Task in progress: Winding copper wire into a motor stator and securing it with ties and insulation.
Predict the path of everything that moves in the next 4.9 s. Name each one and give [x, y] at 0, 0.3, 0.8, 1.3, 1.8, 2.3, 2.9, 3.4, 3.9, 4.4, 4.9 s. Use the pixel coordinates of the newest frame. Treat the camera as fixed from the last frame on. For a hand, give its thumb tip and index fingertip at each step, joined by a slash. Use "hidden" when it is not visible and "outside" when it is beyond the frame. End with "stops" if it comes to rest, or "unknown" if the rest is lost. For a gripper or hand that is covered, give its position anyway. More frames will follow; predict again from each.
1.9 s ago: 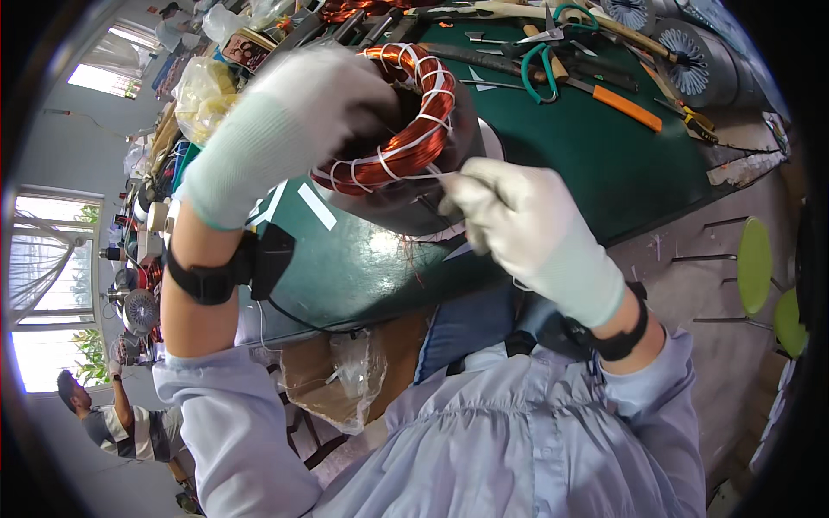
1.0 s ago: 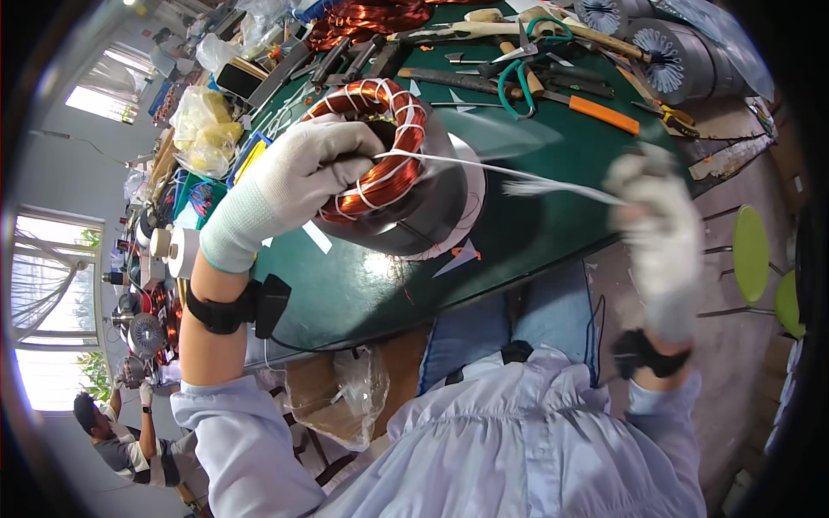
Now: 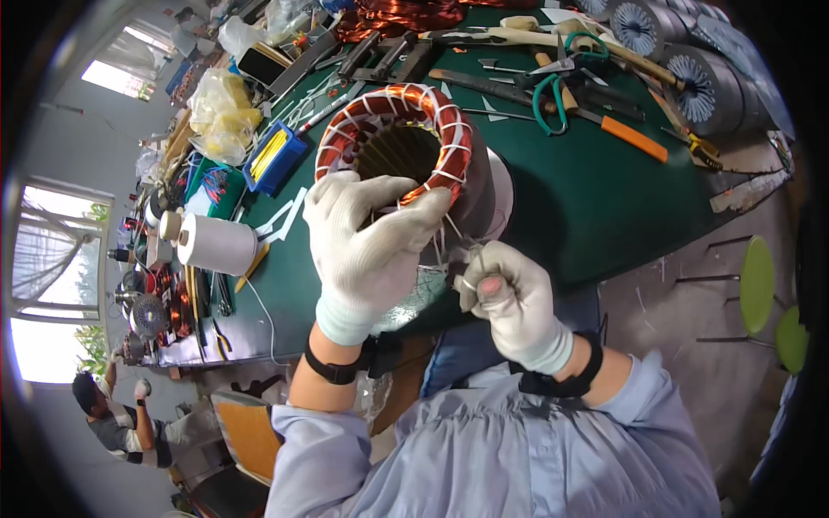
white lacing cord: [447, 233] [467, 228] [474, 219] [482, 209] [489, 200] [470, 209] [493, 219] [534, 228] [557, 247] [528, 228] [485, 308]
thin metal lacing needle: hidden [424, 254] [442, 229] [460, 205] [477, 182] [481, 169] [486, 150] [629, 188] hidden hidden hidden
left hand: [426, 221]/[440, 198] [435, 207]/[416, 179] [432, 224]/[409, 182] [425, 214]/[410, 185] [430, 215]/[411, 190] [423, 220]/[407, 187] [422, 215]/[404, 189] [426, 215]/[410, 188] [421, 212]/[398, 186] [425, 211]/[405, 186] [450, 216]/[422, 185]
right hand: [486, 273]/[463, 294] [446, 280]/[450, 276] unknown

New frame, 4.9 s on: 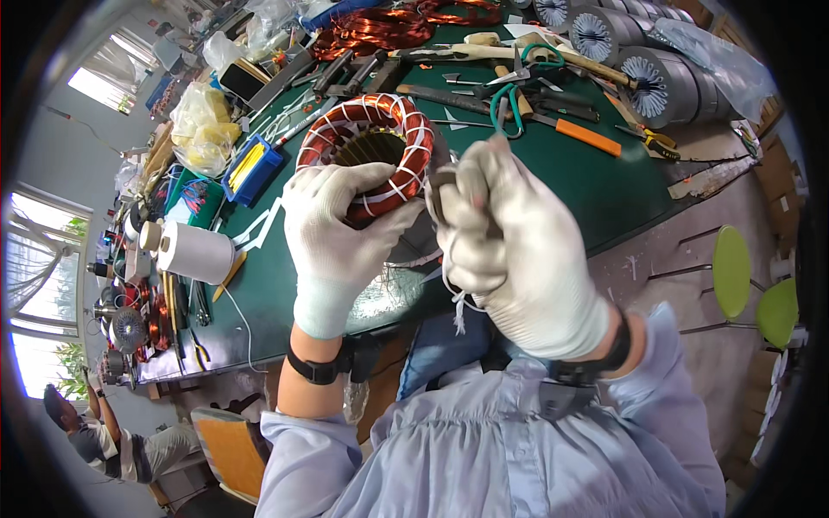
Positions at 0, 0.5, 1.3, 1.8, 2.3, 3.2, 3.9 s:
white lacing cord: [453, 285] [461, 226] [422, 274] [417, 251] [411, 262] [415, 266] [361, 299]
green-handled scissors: [509, 96] [509, 96] [509, 96] [533, 97] [503, 217] [472, 235] [544, 215]
orange-handled knife: [570, 129] [570, 129] [567, 154] [565, 165] [536, 153] stops
left hand: [418, 206]/[392, 176] [461, 325]/[454, 288] [359, 318]/[371, 312] [386, 256]/[370, 247] [397, 241]/[378, 237] [413, 257]/[402, 248] [348, 298]/[345, 292]
right hand: [498, 160]/[464, 199] [535, 294]/[507, 254] [528, 113]/[536, 53] [543, 103]/[550, 69] [576, 234]/[510, 219] [485, 303]/[455, 240] [548, 208]/[519, 188]

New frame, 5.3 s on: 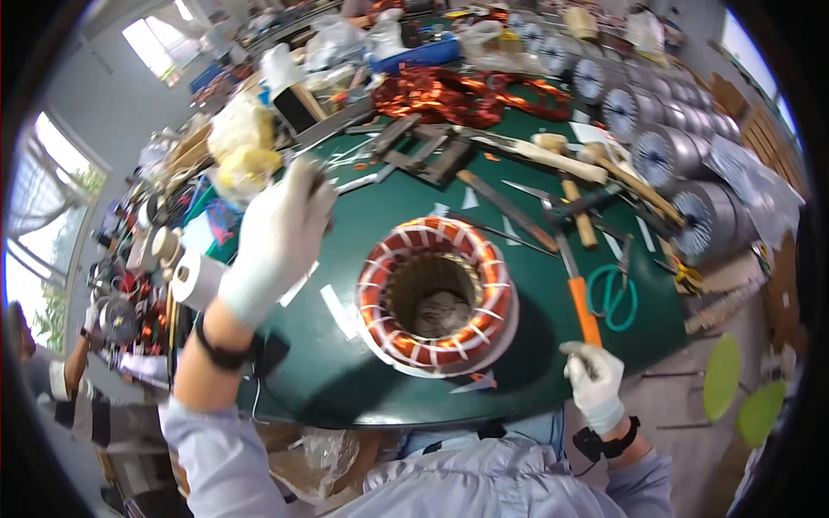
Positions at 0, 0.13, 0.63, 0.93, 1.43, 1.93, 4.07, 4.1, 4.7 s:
blue bin of yellow strips: [279, 226] [279, 226] [285, 219] [316, 261] [281, 222] stops
yellow lighter with orange top: hidden hidden hidden hidden hidden hidden [591, 339] [579, 352] [476, 398]
dark metal clamp fixture: [422, 149] [422, 149] [422, 149] [422, 149] [422, 149] [408, 181] [385, 180] stops
left hand: [322, 200]/[318, 194] [309, 122]/[301, 111] [308, 236]/[282, 190] [349, 287]/[327, 222] [369, 213]/[361, 153] [415, 232]/[404, 176] [387, 368]/[388, 332] [407, 367]/[410, 328] [432, 367]/[435, 309]
right hand: [569, 360]/[560, 354] [548, 362]/[540, 356] [563, 362]/[554, 355] [566, 364]/[559, 355] [560, 363]/[553, 355] [556, 369]/[551, 359] [573, 345]/[554, 331] [555, 368]/[536, 353] [487, 350]/[458, 384]

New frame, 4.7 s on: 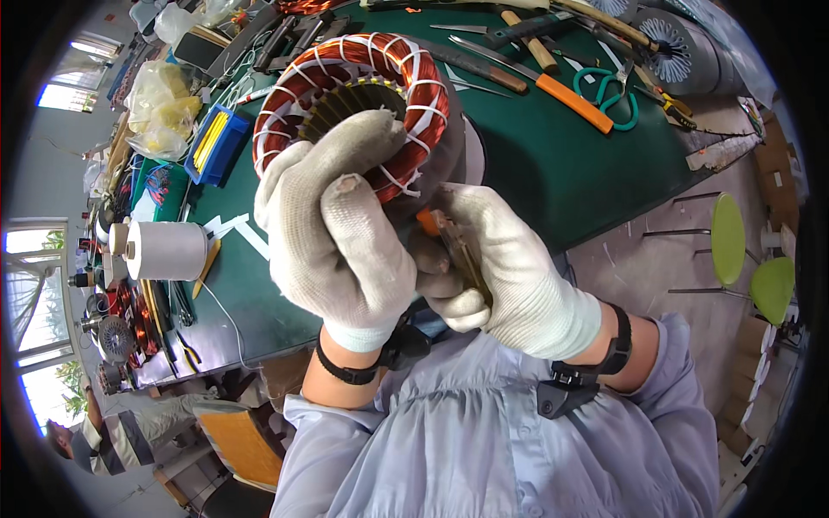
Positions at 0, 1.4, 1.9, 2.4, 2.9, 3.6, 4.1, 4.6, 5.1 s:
motor stator with copper windings: [363, 129] [364, 130] [361, 129] [364, 126] [361, 129] [362, 136] [369, 138] [379, 140] [362, 134]
yellow lighter with orange top: [453, 253] [444, 251] [450, 250] [450, 238] [444, 239] [520, 261] [374, 291] [263, 115] [263, 115]
left hand: [338, 189]/[346, 125] [338, 182]/[363, 133] [329, 182]/[358, 132] [330, 179]/[359, 127] [327, 180]/[357, 130] [405, 192]/[397, 125] [354, 308]/[344, 271] [358, 194]/[343, 143] [417, 163]/[368, 157]
right hand: [452, 183]/[423, 236] [458, 184]/[434, 237] [460, 179]/[410, 208] [462, 165]/[421, 206] [448, 172]/[425, 233] [522, 217]/[498, 281] [507, 285]/[480, 261] [597, 297]/[578, 293] [619, 285]/[595, 284]

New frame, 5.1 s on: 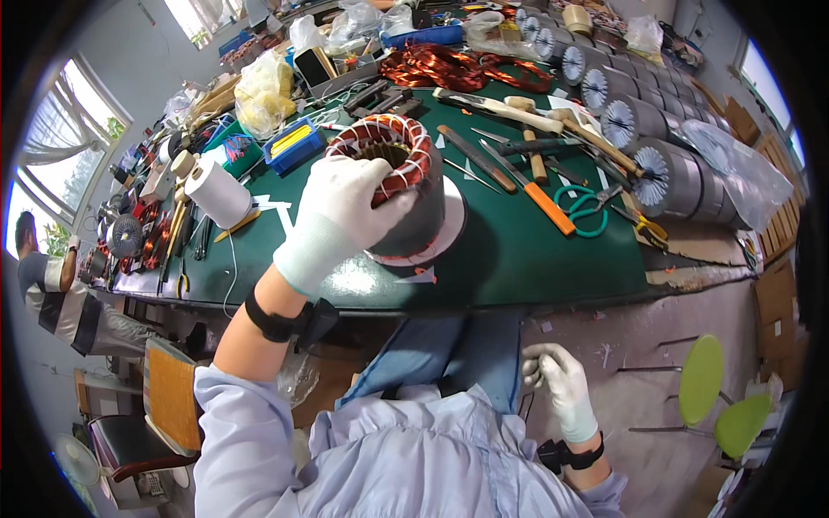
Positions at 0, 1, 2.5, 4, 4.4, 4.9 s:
motor stator with copper windings: [389, 181] [367, 198] [409, 194] [387, 158] [384, 163] [372, 134]
left hand: [407, 201]/[382, 187] [347, 128]/[338, 148] [400, 168]/[393, 156] [388, 170]/[404, 147] [384, 193]/[410, 147] [303, 97]/[324, 110]
right hand: [543, 356]/[525, 354] [430, 185]/[409, 200] [431, 179]/[462, 165] [417, 128]/[404, 141] [422, 83]/[400, 106] [425, 169]/[433, 158]

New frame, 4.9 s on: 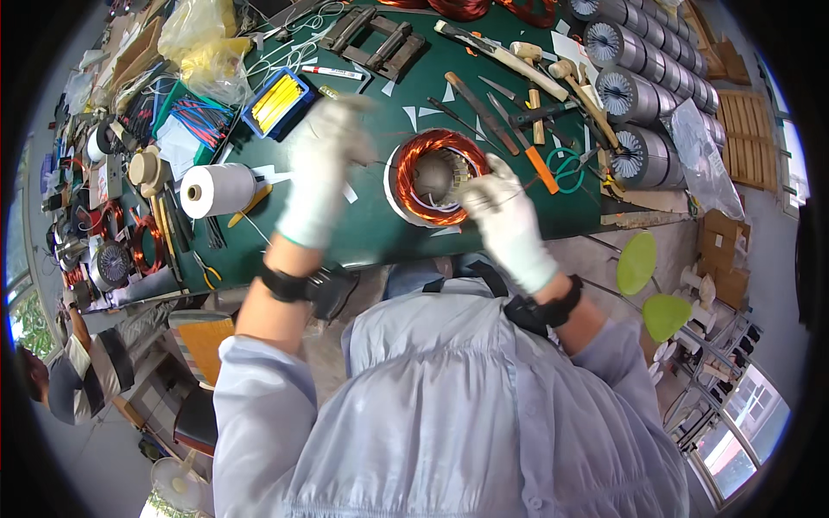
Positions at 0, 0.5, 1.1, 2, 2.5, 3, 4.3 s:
long pale wooden tool with taped end: [501, 58] [501, 58] [501, 58] [501, 58] [497, 55] [567, 65] [392, 45]
left hand: [333, 116]/[356, 120] [165, 159]/[175, 143] [417, 218]/[426, 197] [419, 222]/[434, 205] [466, 186]/[451, 166] [506, 171]/[489, 142] [478, 187]/[453, 185]
right hand: [476, 197]/[477, 178] [687, 257]/[679, 240] [451, 213]/[454, 200] [560, 247]/[551, 240] [551, 97]/[553, 82] [636, 72]/[628, 80] [478, 87]/[442, 78]

